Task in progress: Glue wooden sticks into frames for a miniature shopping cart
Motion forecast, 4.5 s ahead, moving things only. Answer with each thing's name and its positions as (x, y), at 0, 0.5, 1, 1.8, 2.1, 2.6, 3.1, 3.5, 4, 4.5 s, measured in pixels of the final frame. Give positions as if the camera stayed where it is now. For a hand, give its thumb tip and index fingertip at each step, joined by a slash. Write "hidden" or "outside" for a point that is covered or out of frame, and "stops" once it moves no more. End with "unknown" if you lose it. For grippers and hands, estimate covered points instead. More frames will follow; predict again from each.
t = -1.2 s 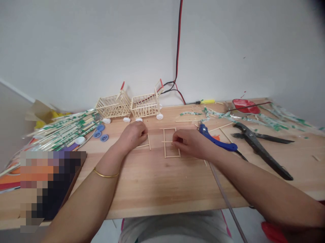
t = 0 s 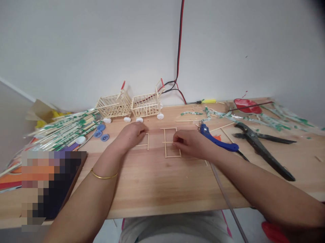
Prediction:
three-sided wooden stick frame: (140, 140) (141, 140) (140, 139) (139, 139) (139, 139) (139, 139) (138, 139) (139, 139) (132, 151) (132, 153)
left hand: (144, 133)/(148, 134) (145, 134)/(148, 136) (143, 134)/(145, 135) (146, 132)/(145, 135) (148, 132)/(146, 135) (148, 133)/(147, 135) (149, 133)/(146, 136) (150, 132)/(147, 134) (147, 131)/(144, 134) (135, 145)/(132, 146)

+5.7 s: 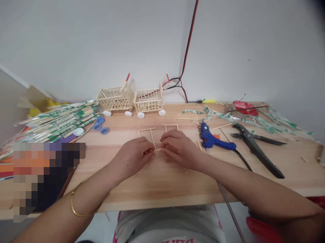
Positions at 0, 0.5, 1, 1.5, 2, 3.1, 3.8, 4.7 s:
short wooden stick: (158, 150) (150, 159) (150, 160) (149, 161) (148, 160) hidden (149, 163) (149, 163)
blue hot glue gun: (213, 139) (213, 139) (213, 139) (213, 139) (213, 139) (213, 139) (213, 139) (255, 118)
left hand: (151, 152)/(153, 155) (146, 160)/(143, 163) (144, 159)/(144, 163) (143, 158)/(141, 165) (142, 159)/(139, 165) (167, 154)/(166, 157) (158, 145)/(153, 150) (148, 156)/(149, 156)
right hand: (163, 150)/(164, 150) (157, 158)/(157, 158) (158, 158)/(158, 159) (160, 158)/(157, 157) (192, 115)/(177, 128) (186, 129)/(186, 133) (273, 111)/(261, 125) (262, 118)/(246, 129)

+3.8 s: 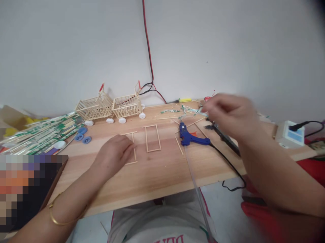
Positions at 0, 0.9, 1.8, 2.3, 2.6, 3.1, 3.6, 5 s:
short wooden stick: (129, 163) (129, 163) (128, 162) (129, 161) (129, 162) (128, 158) (127, 156) (123, 150)
blue hot glue gun: (191, 138) (210, 111) (158, 153) (157, 156) (157, 157) (161, 156) (163, 153) (163, 149)
left hand: (134, 146)/(132, 151) (124, 157)/(128, 156) (128, 161)/(125, 166) (129, 160)/(126, 166) (130, 160)/(126, 166) (127, 157)/(127, 161) (126, 157)/(126, 159) (121, 153)/(121, 155)
right hand: (206, 105)/(207, 116) (208, 110)/(204, 121) (151, 162)/(159, 158) (149, 165)/(158, 162) (150, 166)/(158, 163) (152, 166)/(163, 161) (153, 163)/(165, 160) (153, 161)/(162, 158)

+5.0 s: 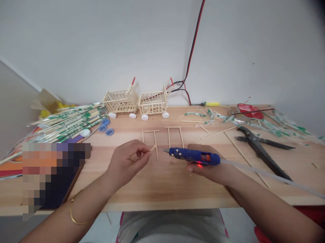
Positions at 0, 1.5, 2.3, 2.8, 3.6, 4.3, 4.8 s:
short wooden stick: (151, 150) (141, 143) (144, 140) (152, 148) (149, 151) (148, 162) (147, 161)
blue hot glue gun: (194, 156) (189, 156) (231, 135) (228, 140) (229, 143) stops
left hand: (149, 153)/(149, 155) (142, 147)/(139, 141) (143, 143)/(142, 140) (147, 150)/(149, 142) (143, 149)/(147, 142) (143, 155)/(146, 160) (143, 155)/(145, 160)
right hand: (185, 168)/(193, 166) (181, 167)/(191, 162) (237, 146)/(237, 139) (234, 135)/(229, 134) (157, 152)/(156, 153) (153, 160)/(152, 162) (153, 160)/(152, 162)

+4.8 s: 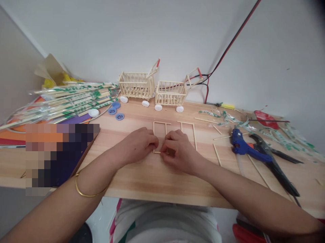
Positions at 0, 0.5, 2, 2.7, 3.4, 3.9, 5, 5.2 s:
left hand: (155, 145)/(156, 151) (155, 146)/(157, 151) (157, 150)/(157, 153) (153, 151)/(157, 149) (155, 150)/(157, 152) (154, 144)/(158, 146) (152, 133)/(153, 135) (152, 128)/(151, 133)
right hand: (164, 152)/(164, 154) (164, 151)/(163, 154) (171, 146)/(166, 149) (172, 147)/(167, 148) (168, 151)/(164, 152) (180, 141)/(171, 142) (172, 152)/(162, 153) (176, 136)/(171, 140)

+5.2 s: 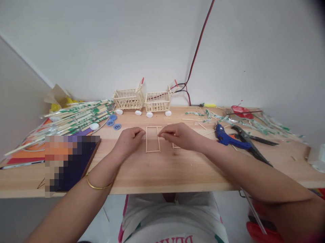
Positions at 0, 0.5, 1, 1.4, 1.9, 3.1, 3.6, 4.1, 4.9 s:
three-sided wooden stick frame: (152, 138) (152, 138) (152, 138) (152, 138) (155, 138) (156, 136) (156, 137) (160, 135) (166, 132)
short wooden stick: (153, 152) (153, 152) (153, 152) (153, 152) (154, 151) (155, 152) (153, 153) (158, 152) (168, 147)
left hand: (144, 132)/(145, 137) (136, 122)/(132, 135) (149, 118)/(149, 120) (148, 129)/(141, 134) (152, 134)/(146, 138) (154, 134)/(150, 132) (155, 135)/(152, 133) (158, 132)/(159, 130) (166, 136)/(166, 130)
right hand: (163, 135)/(161, 139) (219, 93)/(211, 115) (232, 92)/(220, 111) (205, 106)/(204, 118) (199, 114)/(200, 124) (161, 153)/(160, 151) (156, 152)/(158, 152) (162, 150)/(162, 151) (174, 146)/(172, 149)

